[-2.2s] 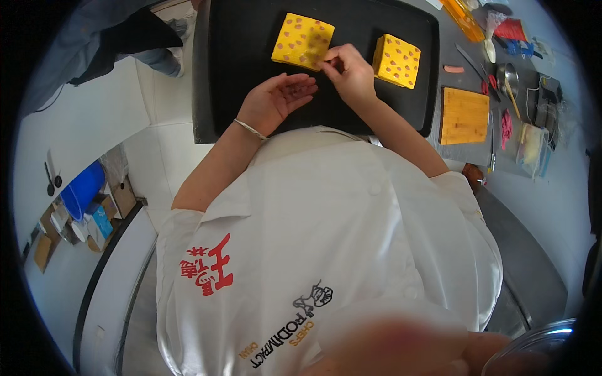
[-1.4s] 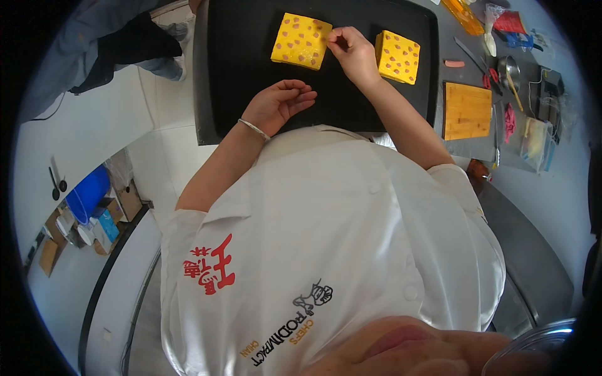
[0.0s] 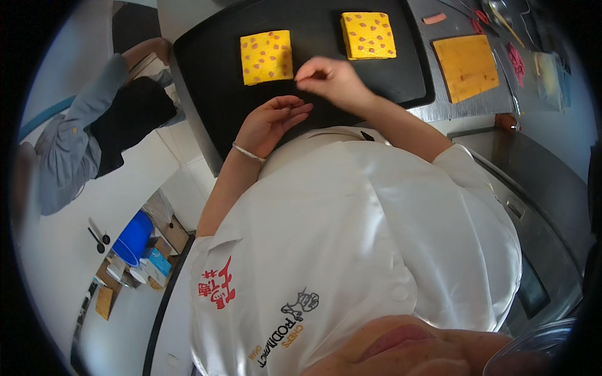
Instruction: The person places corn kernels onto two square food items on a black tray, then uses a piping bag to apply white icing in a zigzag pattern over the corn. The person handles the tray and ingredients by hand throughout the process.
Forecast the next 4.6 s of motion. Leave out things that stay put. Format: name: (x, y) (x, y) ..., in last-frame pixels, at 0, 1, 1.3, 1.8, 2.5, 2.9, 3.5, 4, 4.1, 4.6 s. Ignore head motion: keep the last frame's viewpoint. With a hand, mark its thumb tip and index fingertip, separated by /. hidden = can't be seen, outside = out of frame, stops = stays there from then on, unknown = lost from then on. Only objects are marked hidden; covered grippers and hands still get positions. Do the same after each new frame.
small pink sausage piece: hidden hidden hidden (337, 78) (337, 78) (337, 78) (349, 76) (358, 74) (388, 53) (400, 43)
left hand: (287, 102)/(297, 96) (267, 88)/(293, 91) (274, 87)/(299, 91) (297, 98)/(306, 90) (292, 96)/(299, 92) (294, 96)/(301, 92) (298, 101)/(300, 98) stops
right hand: (299, 84)/(298, 80) (286, 109)/(283, 104) (292, 105)/(286, 101) (351, 52)/(344, 47) (379, 12)/(382, 11) (367, 32)/(368, 27) (329, 93)/(323, 88) (352, 78)/(351, 72) (376, 60)/(376, 53) (395, 41)/(396, 38)

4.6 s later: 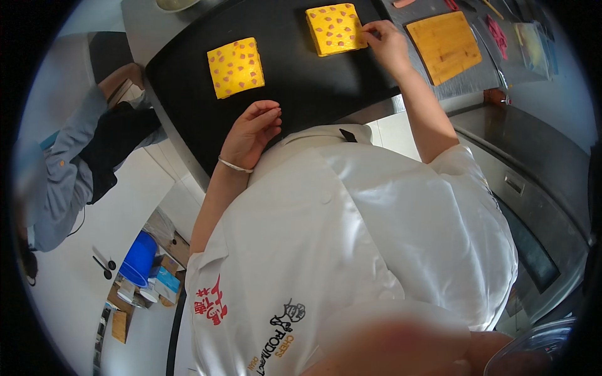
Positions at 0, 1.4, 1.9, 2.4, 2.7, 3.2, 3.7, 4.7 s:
left hand: (273, 109)/(274, 104) (279, 109)/(281, 106) (275, 107)/(279, 106) (275, 105)/(281, 105) (270, 111)/(276, 110) (299, 135)/(303, 137) (335, 185)/(332, 181) (392, 202)/(381, 198)
right hand: (366, 30)/(366, 26) (339, 33)/(339, 30) (323, 15)/(325, 11) (374, 39)/(369, 31) (378, 39)/(370, 26) (387, 99)/(393, 99) (437, 112)/(435, 98) (428, 159)/(423, 150)

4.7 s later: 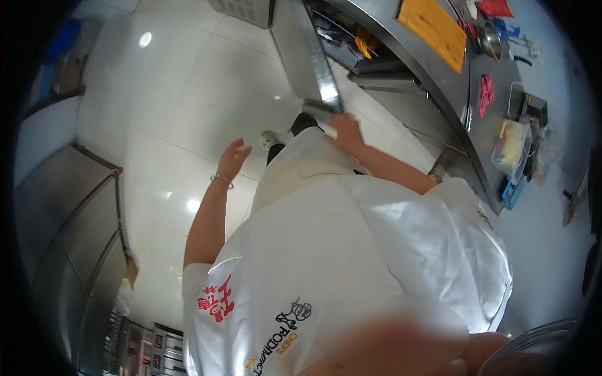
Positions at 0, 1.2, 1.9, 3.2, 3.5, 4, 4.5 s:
green and yellow corn can: hidden (307, 43) (327, 79) outside outside outside outside
stainless steel fridge door: (306, 55) (228, 43) (315, 21) hidden hidden hidden hidden
left hand: (250, 147)/(242, 139) (207, 85)/(188, 69) (308, 71)/(321, 64) outside outside unknown
right hand: (328, 137)/(330, 123) (306, 53)/(311, 51) (350, 107)/(348, 105) outside outside outside outside

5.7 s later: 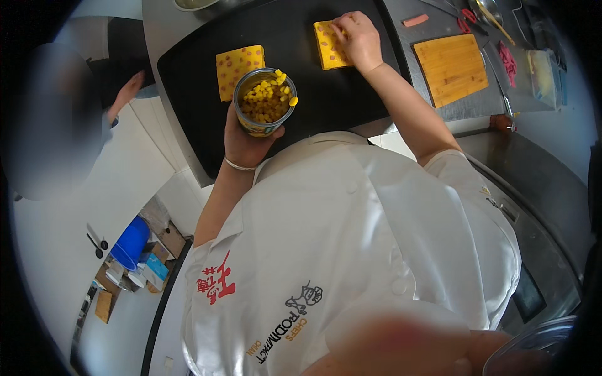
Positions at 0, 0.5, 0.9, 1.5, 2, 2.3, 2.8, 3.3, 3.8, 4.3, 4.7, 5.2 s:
green and yellow corn can: (263, 103) (260, 100) (282, 101) (298, 104) (303, 117) (287, 125) (247, 140) (241, 130) (220, 121) (218, 117) (280, 113) (395, 77)
handful of corn kernels: hidden hidden hidden (345, 81) (354, 84) (318, 88) (254, 112) (253, 86) (249, 77) (244, 68) stops
left hand: (231, 97)/(265, 84) (227, 98)/(261, 85) (249, 94)/(272, 90) (277, 108)/(270, 99) (288, 124)/(279, 115) (261, 130)/(260, 121) (244, 169)/(235, 127) (248, 150)/(225, 115) (241, 140)/(211, 113) (238, 136)/(209, 112) (291, 134)/(265, 95) (361, 118)/(349, 70)
right hand: (333, 26)/(336, 21) (353, 21)/(344, 14) (336, 46)/(322, 44) (345, 51)/(324, 54) (347, 55)/(330, 65) (317, 55)/(301, 62) (262, 83)/(247, 89) (256, 65)/(246, 69) (248, 55)/(244, 49) (273, 49)/(265, 35) (284, 135)/(278, 87) (400, 89)/(408, 47)

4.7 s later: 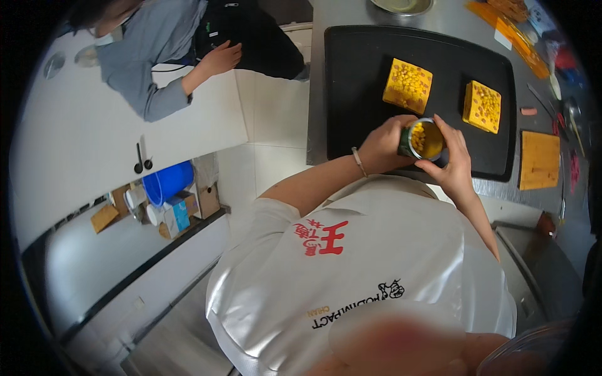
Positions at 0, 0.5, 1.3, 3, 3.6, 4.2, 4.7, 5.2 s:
green and yellow corn can: (421, 139) (508, 151) (552, 117) stops
left hand: (417, 161)/(413, 117) (473, 174)/(483, 131) (448, 132)/(450, 114) (457, 115)/(461, 102) (469, 108)/(474, 101) (457, 104)/(460, 96) (458, 96)/(465, 88) (455, 96)/(461, 77)
right hand: (421, 160)/(437, 118) (509, 163)/(525, 132) (481, 111)/(483, 98) (487, 109)/(488, 100) (485, 106)/(485, 99) (481, 101)/(479, 94) (485, 98)/(480, 91) (500, 89)/(494, 82)

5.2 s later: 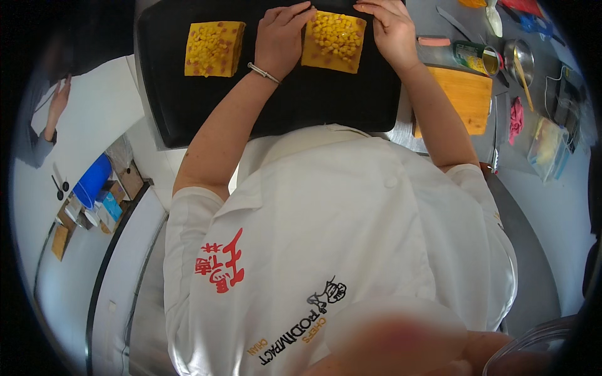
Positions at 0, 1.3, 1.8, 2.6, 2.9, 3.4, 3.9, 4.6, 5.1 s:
left hand: (305, 34)/(311, 9) (298, 49)/(321, 38) (300, 60)/(327, 51) (286, 66)/(310, 55) (286, 68)/(309, 57) (295, 71)/(316, 56) (317, 77)/(335, 60) (328, 85)/(347, 69) (326, 82)/(344, 64)
right hand: (373, 16)/(359, 8) (375, 37)/(357, 28) (343, 69)/(333, 55) (332, 75)/(324, 58) (326, 79)/(317, 61) (335, 77)/(327, 59) (351, 74)/(345, 55) (366, 68)/(364, 57) (359, 56)/(362, 49)

